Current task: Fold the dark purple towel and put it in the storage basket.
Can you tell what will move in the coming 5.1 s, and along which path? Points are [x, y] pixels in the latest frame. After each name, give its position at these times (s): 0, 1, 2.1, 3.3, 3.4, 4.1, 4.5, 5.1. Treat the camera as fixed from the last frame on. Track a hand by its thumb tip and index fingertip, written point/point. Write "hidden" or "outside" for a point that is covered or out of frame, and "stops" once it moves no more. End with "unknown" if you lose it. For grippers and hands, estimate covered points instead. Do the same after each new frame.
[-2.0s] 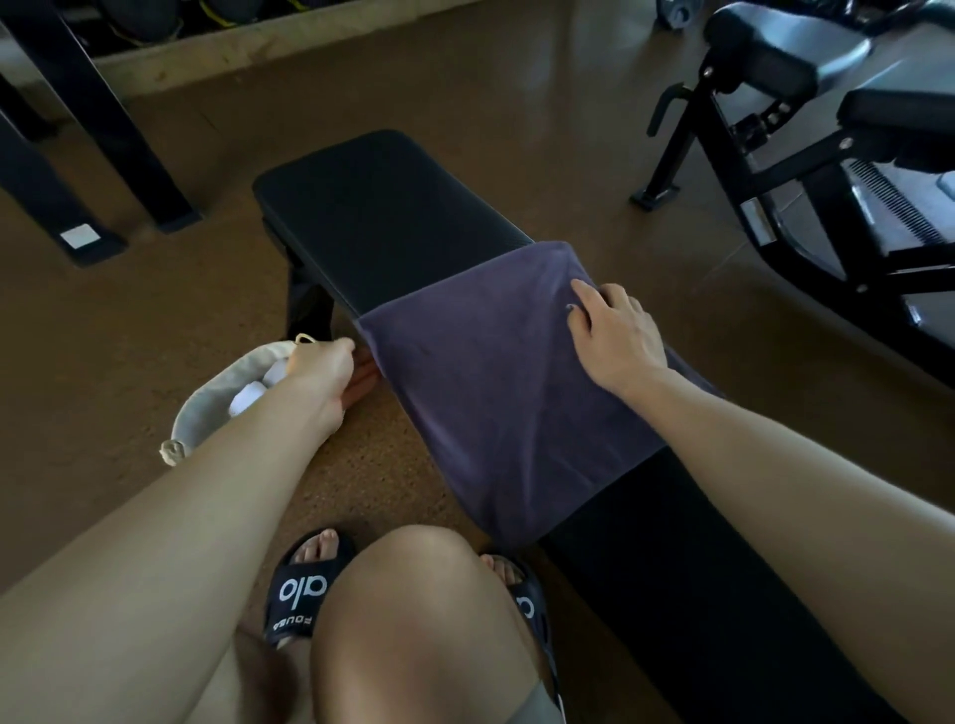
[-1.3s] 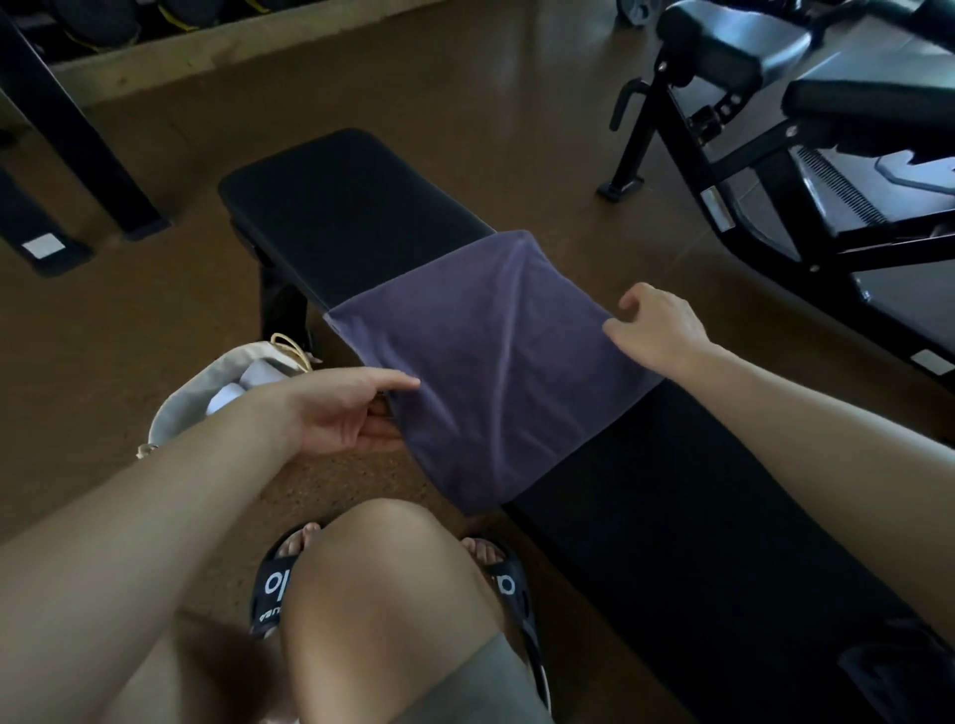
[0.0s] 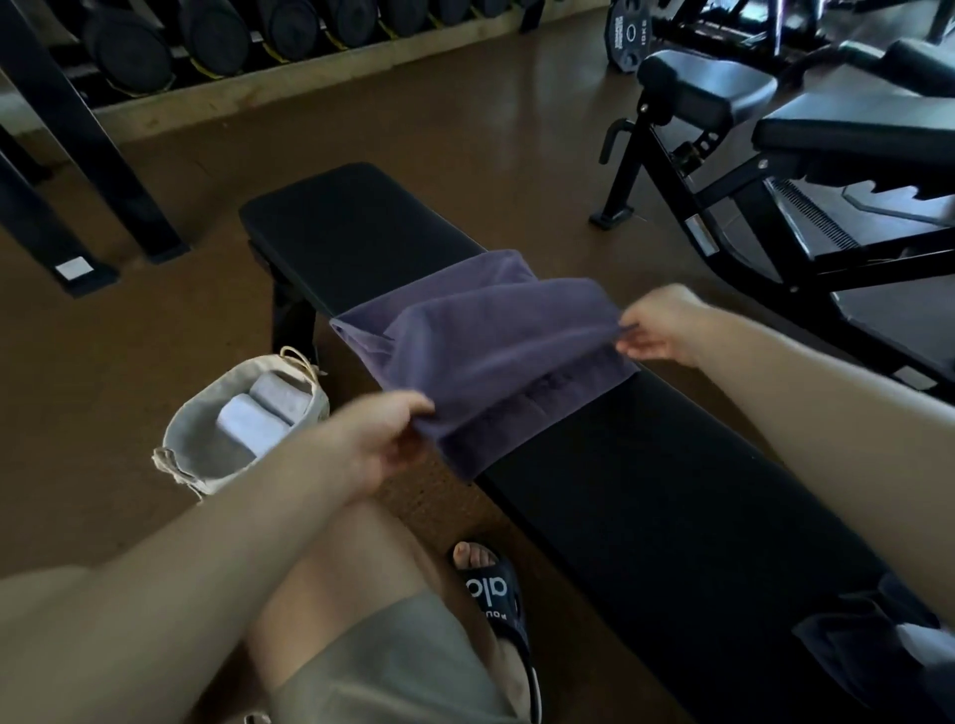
dark purple towel: [485, 355] [484, 363] [472, 343] [497, 132] [500, 111] [486, 366] [490, 380] [484, 382]
left hand: [435, 407]/[435, 405] [447, 426]/[423, 433] [410, 428]/[413, 423] unknown
right hand: [623, 324]/[618, 325] [609, 355]/[621, 352] [632, 336]/[634, 336] unknown

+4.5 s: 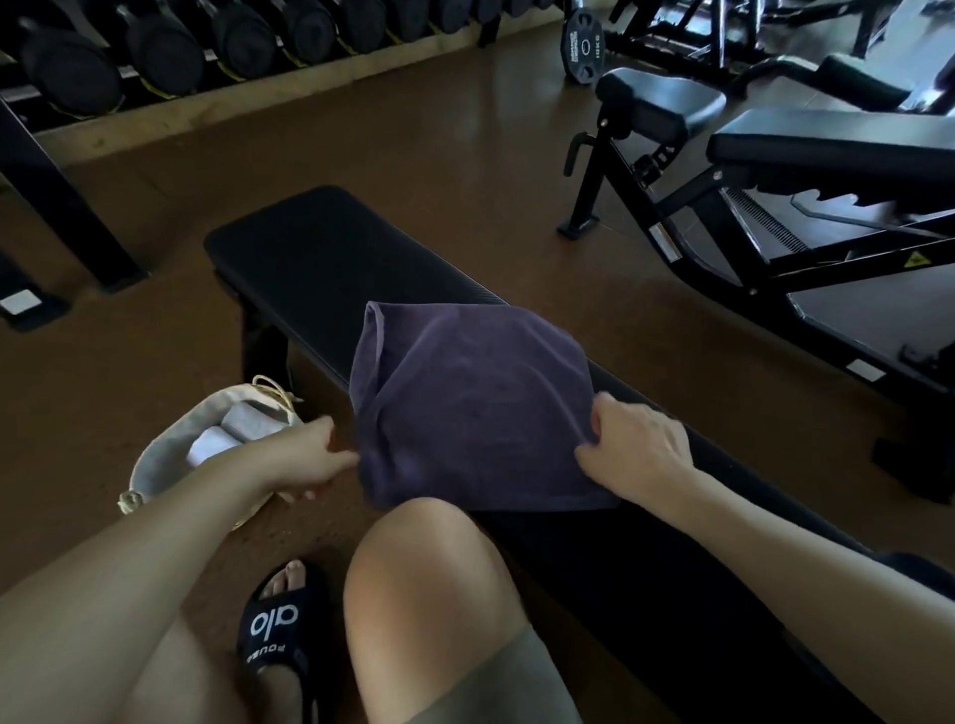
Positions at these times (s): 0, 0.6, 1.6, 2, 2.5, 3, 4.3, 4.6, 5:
dark purple towel: [475, 406] [468, 407] [469, 401] [478, 408] [479, 399] [487, 385] [476, 362] [463, 354] [444, 338]
left hand: [356, 452]/[332, 450] [366, 333]/[362, 351] [361, 284]/[368, 298] [360, 292]/[362, 289] [356, 289]/[371, 284] [379, 264]/[383, 254] [595, 365]/[566, 344] [575, 356]/[568, 346] [512, 333]/[508, 346]
right hand: [586, 441]/[600, 430] [492, 372]/[510, 335] [490, 375]/[508, 337] [561, 326]/[581, 324] [571, 313]/[574, 297] [570, 303]/[578, 296] [561, 320]/[573, 286] [556, 307]/[551, 305] [520, 270]/[520, 259]

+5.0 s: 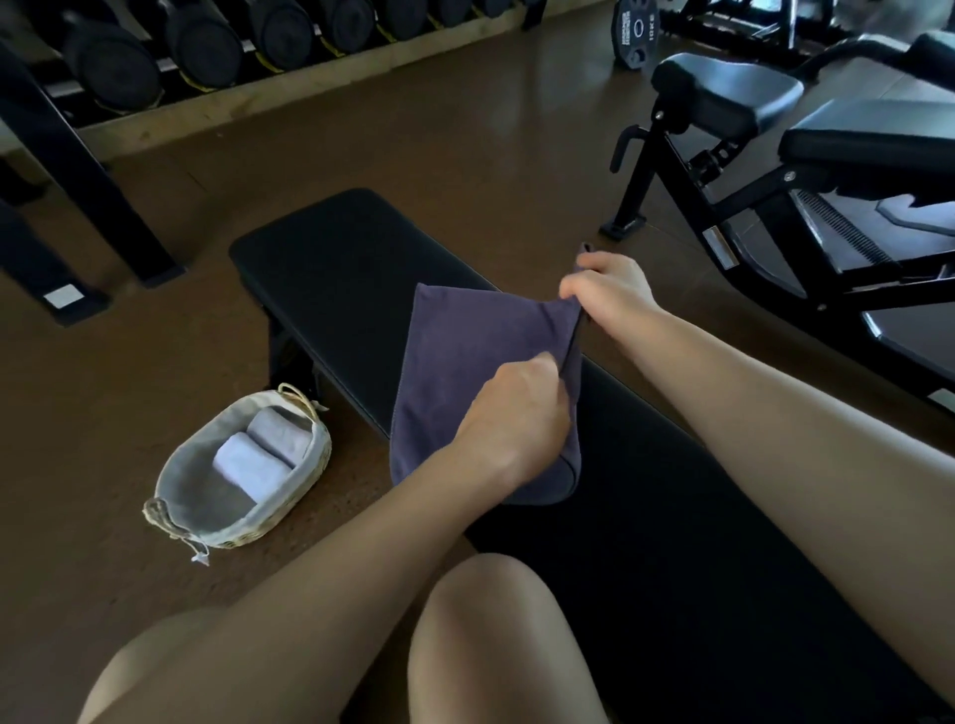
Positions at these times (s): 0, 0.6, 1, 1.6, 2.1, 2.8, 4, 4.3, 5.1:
dark purple towel: [475, 373] [465, 406] [461, 407] [451, 406] [457, 394] [481, 384] [481, 379] [477, 383] [482, 402]
left hand: [553, 377]/[548, 392] [398, 447]/[417, 458] [404, 430]/[411, 437] [390, 444]/[392, 458] [391, 405]/[396, 435] [426, 431]/[415, 427] [417, 484]/[433, 472] [444, 420]/[450, 405] [467, 325]/[458, 279]
right hand: [564, 297]/[564, 282] [398, 348]/[414, 303] [409, 325]/[426, 278] [418, 312]/[426, 275] [501, 348]/[526, 332] [530, 369]/[553, 376] [542, 455]/[524, 443] [521, 422]/[511, 411] [487, 321]/[493, 283]

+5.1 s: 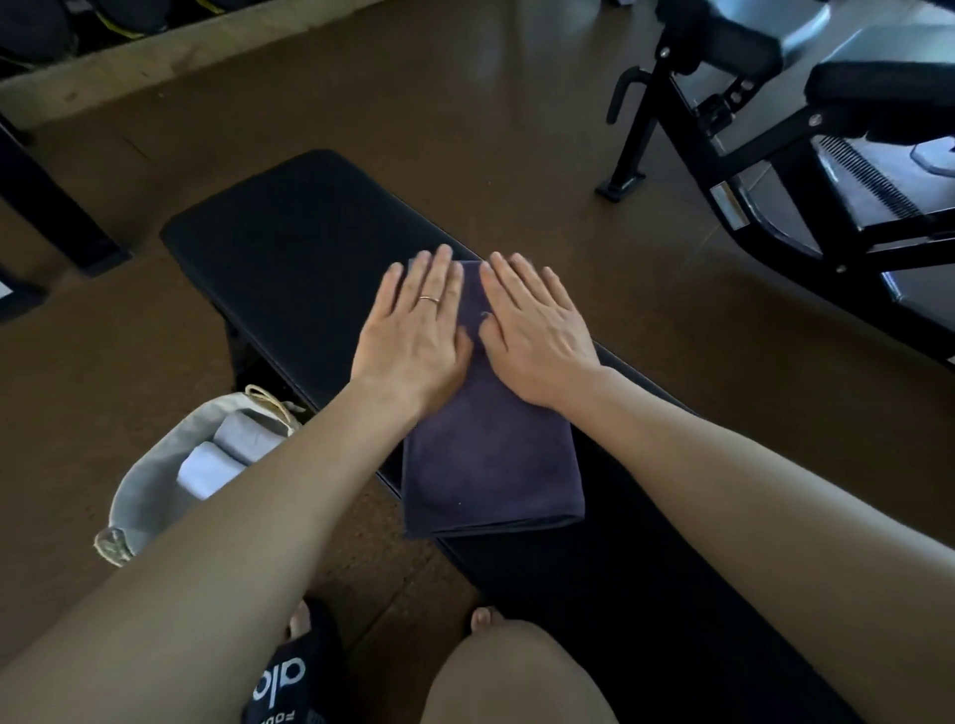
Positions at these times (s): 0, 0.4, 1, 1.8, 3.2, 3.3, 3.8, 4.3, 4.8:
dark purple towel: [485, 411] [480, 396] [483, 395] [482, 379] [478, 367] [479, 365] [477, 356] stops
left hand: [463, 318]/[448, 261] [414, 326]/[402, 265] [397, 511]/[429, 480] [409, 427]/[412, 442] [446, 477]/[445, 433] [439, 466]/[440, 427] [425, 418]/[438, 399] [416, 362]/[411, 356] [419, 363]/[409, 355]
right hand: [487, 313]/[491, 264] [508, 329]/[495, 288] [560, 535]/[540, 490] [551, 418]/[542, 430] [548, 462]/[518, 419] [547, 466]/[520, 417] [554, 417]/[540, 388] [539, 356]/[550, 353] [540, 365]/[542, 335]

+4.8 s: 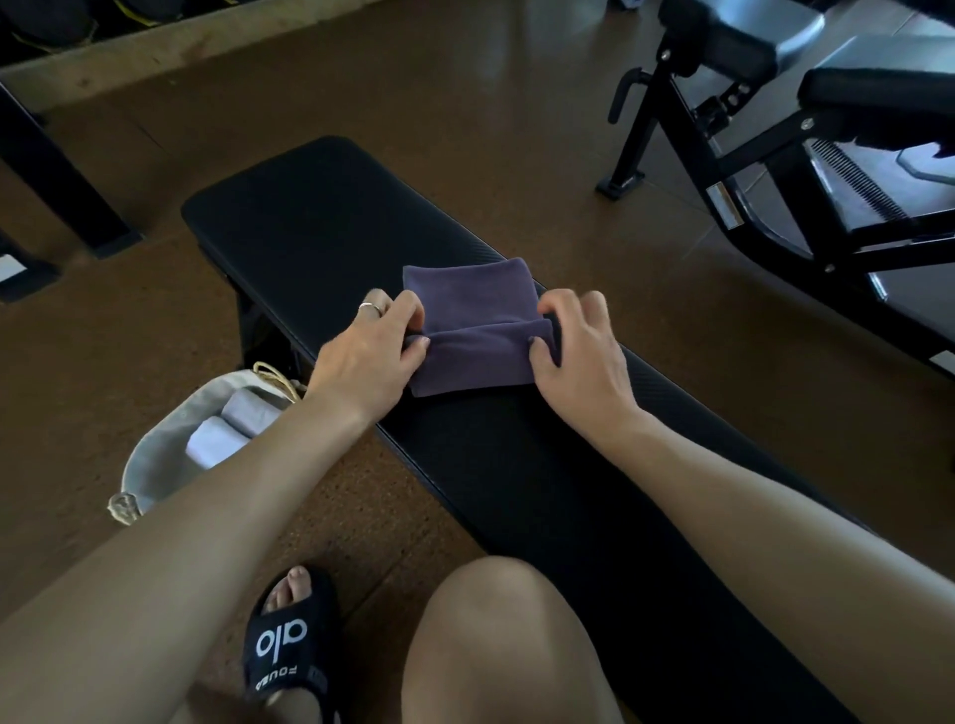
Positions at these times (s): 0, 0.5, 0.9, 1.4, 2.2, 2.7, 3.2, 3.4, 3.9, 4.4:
dark purple towel: [473, 328] [474, 329] [477, 329] [467, 325] [457, 321] [439, 353] [315, 430] [188, 442] [123, 452] [172, 481]
left hand: [425, 334]/[416, 326] [448, 407]/[452, 353] [427, 368]/[430, 337] [404, 323]/[411, 312] [407, 307]/[410, 294] [396, 317]/[366, 324] [299, 375]/[288, 384] [176, 370]/[188, 373] [123, 417]/[110, 412] [167, 452]/[156, 443]
right hand: [537, 340]/[540, 311] [538, 384]/[516, 340] [537, 346]/[528, 328] [527, 289]/[527, 299] [512, 280]/[501, 272] [507, 323]/[487, 323] [402, 417]/[387, 408] [285, 433]/[283, 422] [157, 461]/[170, 453] [194, 478]/[205, 465]

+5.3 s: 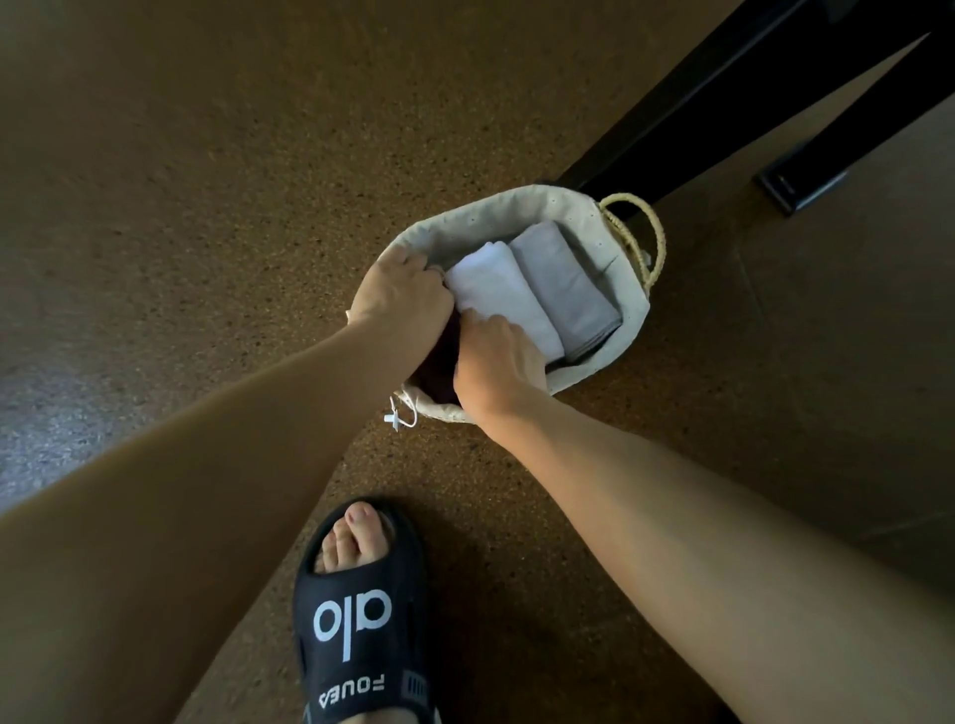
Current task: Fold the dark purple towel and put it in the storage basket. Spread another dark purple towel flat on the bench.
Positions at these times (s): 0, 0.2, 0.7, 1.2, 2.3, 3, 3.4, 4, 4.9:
dark purple towel: [439, 358] [442, 350] [542, 473] hidden hidden hidden hidden hidden hidden
left hand: [435, 306]/[436, 287] [429, 315]/[429, 296] outside/[907, 181] unknown
right hand: [465, 344]/[466, 328] [468, 342]/[475, 325] outside unknown

